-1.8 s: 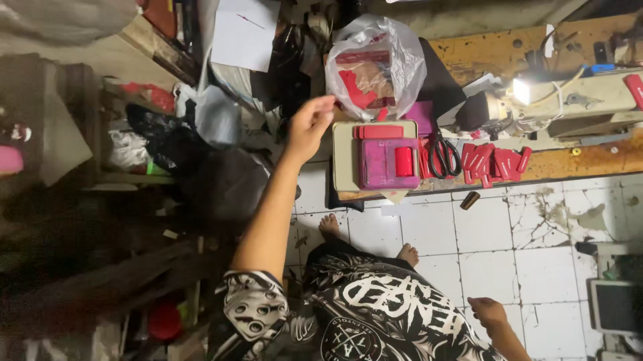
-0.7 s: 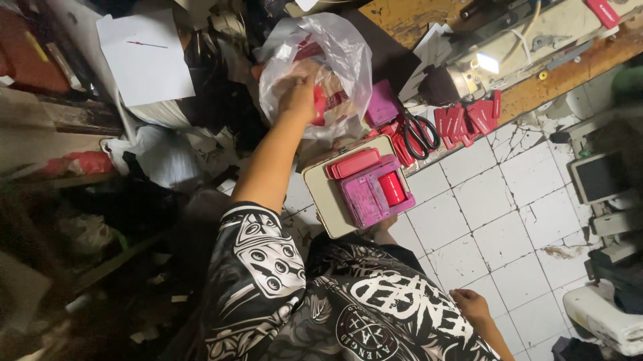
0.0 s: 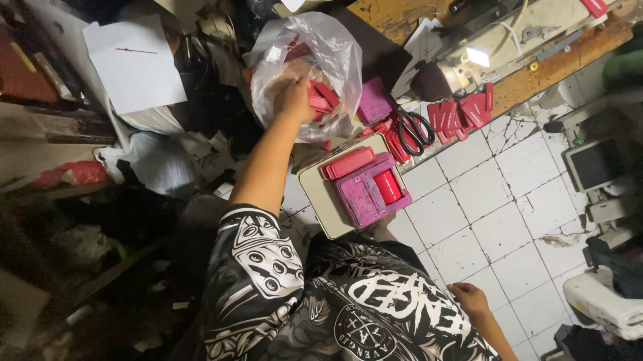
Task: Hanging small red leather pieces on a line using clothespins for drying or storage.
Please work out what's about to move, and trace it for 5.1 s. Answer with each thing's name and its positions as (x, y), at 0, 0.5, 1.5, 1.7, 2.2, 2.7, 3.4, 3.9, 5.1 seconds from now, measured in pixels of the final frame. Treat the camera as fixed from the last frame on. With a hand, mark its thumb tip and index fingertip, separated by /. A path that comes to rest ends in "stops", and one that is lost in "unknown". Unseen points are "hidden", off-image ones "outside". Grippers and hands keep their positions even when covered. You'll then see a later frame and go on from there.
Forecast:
stack of red leather tags: (321, 99) (328, 104) (331, 101) (332, 105) (324, 116) (315, 196) (345, 311) (348, 264) (350, 223)
left hand: (313, 113)/(306, 89) (311, 125)/(330, 85) (322, 114)/(318, 97) (328, 111)/(324, 102) (317, 108)/(314, 103) (318, 129)/(312, 120) (352, 204)/(341, 186) (328, 181)/(324, 177) (319, 180)/(304, 151)
right hand: (448, 286)/(453, 286) (446, 288)/(451, 290) (449, 286)/(453, 287) (448, 282)/(452, 284) (445, 270)/(448, 271) (473, 194)/(476, 184) (363, 178)/(360, 162) (357, 166)/(360, 151) (369, 169)/(380, 142)

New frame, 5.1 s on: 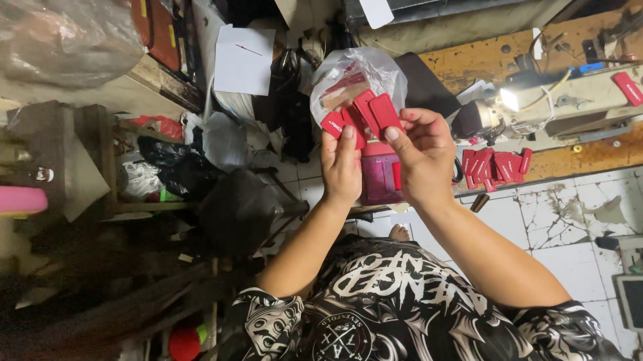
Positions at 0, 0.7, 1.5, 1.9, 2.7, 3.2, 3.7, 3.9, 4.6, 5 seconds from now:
stack of red leather tags: (362, 117) (340, 141) (349, 139) (342, 140) (348, 185) stops
left hand: (350, 123)/(347, 103) (365, 146)/(328, 115) (325, 133)/(326, 117) (331, 132)/(330, 120) (352, 202)/(339, 182) (353, 201)/(345, 180) (350, 192)/(342, 178) (326, 201)/(321, 190) (305, 306)/(303, 309) (301, 287)/(297, 286)
right hand: (390, 128)/(405, 113) (353, 156)/(354, 133) (361, 177)/(388, 119) (357, 158)/(359, 119) (348, 172)/(340, 166) (373, 142)/(368, 141) (385, 110)/(379, 107) (373, 106)/(366, 107) (372, 127)/(375, 119) (373, 120)/(372, 118)

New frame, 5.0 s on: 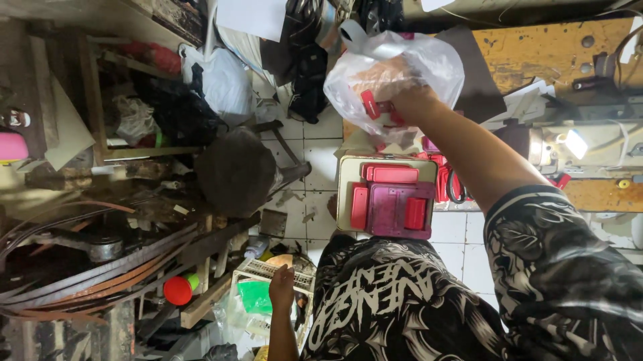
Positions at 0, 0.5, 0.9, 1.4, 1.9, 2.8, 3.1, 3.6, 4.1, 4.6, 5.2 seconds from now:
red leather tag with white lettering: (396, 116) (389, 96) (389, 96) (389, 95) (369, 203) (355, 252) (362, 250) (391, 244) (423, 239) (446, 245) (484, 276)
red leather tag with white lettering: (370, 104) (370, 104) (368, 95) (379, 96) (356, 177) (344, 212) (345, 211) (359, 209) stops
left hand: (292, 269)/(287, 265) (293, 279)/(288, 276) (292, 290)/(288, 287) (287, 268)/(284, 265) (331, 211)/(320, 184) (347, 216)/(337, 201) (346, 216)/(334, 202) (356, 219)/(350, 212) (357, 220)/(350, 211) (355, 212)/(349, 209) (356, 222)/(346, 214)
right hand: (398, 109)/(398, 105) (385, 111)/(390, 106) (374, 110)/(379, 80) (394, 108)/(400, 96) (380, 173)/(358, 168) (361, 207)/(354, 194) (360, 204)/(355, 193) (408, 161)/(402, 156) (438, 171)/(436, 165) (446, 181)/(447, 169) (469, 200)/(473, 184)

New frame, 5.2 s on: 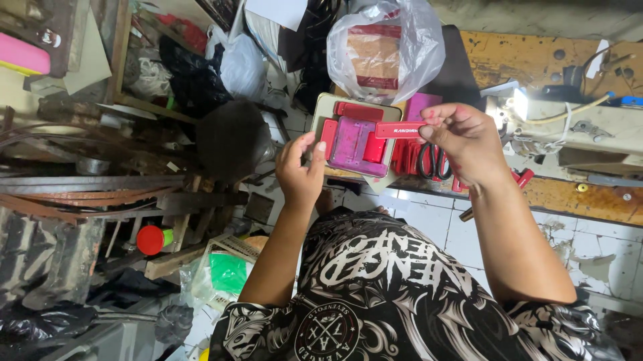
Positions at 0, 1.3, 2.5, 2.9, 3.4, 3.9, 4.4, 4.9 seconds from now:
red leather tag with white lettering: (400, 130) (402, 145) (392, 154) (389, 150) (380, 145) (378, 147) (388, 150) (390, 151)
left hand: (321, 144)/(313, 134) (408, 144)/(417, 129) (399, 145)/(396, 149) (388, 139)/(390, 142) (370, 139)/(367, 140) (362, 142)/(361, 142) (373, 146)/(372, 147) (375, 147)/(374, 149)
right hand: (421, 131)/(425, 115) (396, 163)/(402, 160) (388, 149)/(396, 153) (390, 151)/(389, 144) (384, 150)/(387, 146) (385, 152)/(390, 150) (400, 159)/(403, 154) (403, 157)/(407, 155)

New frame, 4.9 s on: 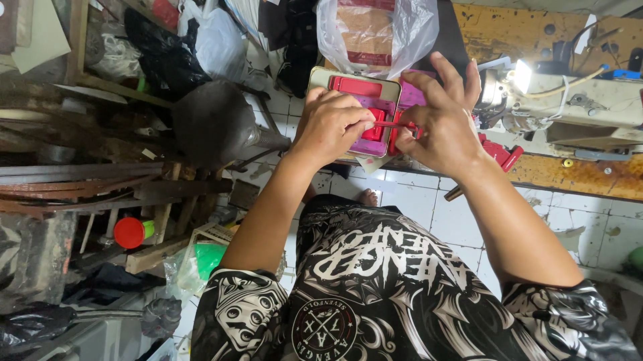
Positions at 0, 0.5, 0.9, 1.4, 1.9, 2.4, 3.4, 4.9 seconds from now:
red leather tag with white lettering: (389, 124) (393, 123) (387, 118) (382, 117) (378, 119) (374, 118) (377, 121) (399, 121)
left hand: (372, 121)/(371, 122) (380, 117)/(383, 121) (373, 120)/(375, 117) (358, 114)/(367, 105) (376, 128)/(390, 96) (368, 119)/(385, 96) (364, 119)/(380, 102) (386, 128)/(404, 102)
right hand: (402, 130)/(407, 128) (400, 129)/(395, 119) (379, 136)/(383, 111) (378, 128)/(384, 121) (380, 124)/(384, 123) (383, 125)/(383, 121) (391, 129)/(392, 122) (411, 125)/(410, 114)

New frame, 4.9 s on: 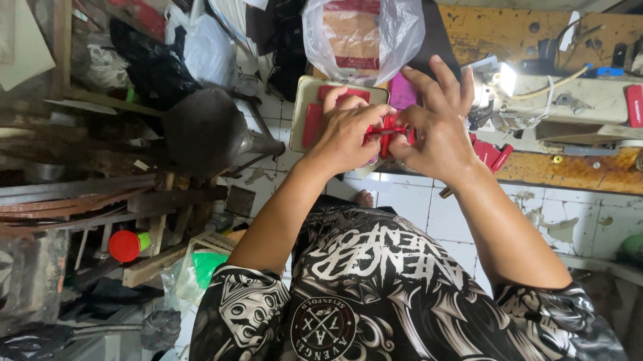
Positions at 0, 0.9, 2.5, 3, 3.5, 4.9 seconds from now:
red leather tag with white lettering: (388, 130) (421, 118) (492, 251) outside outside outside
left hand: (376, 137)/(392, 112) (418, 110)/(406, 60) unknown
right hand: (400, 134)/(398, 124) (431, 164)/(435, 131) (476, 257)/(485, 260) outside outside outside

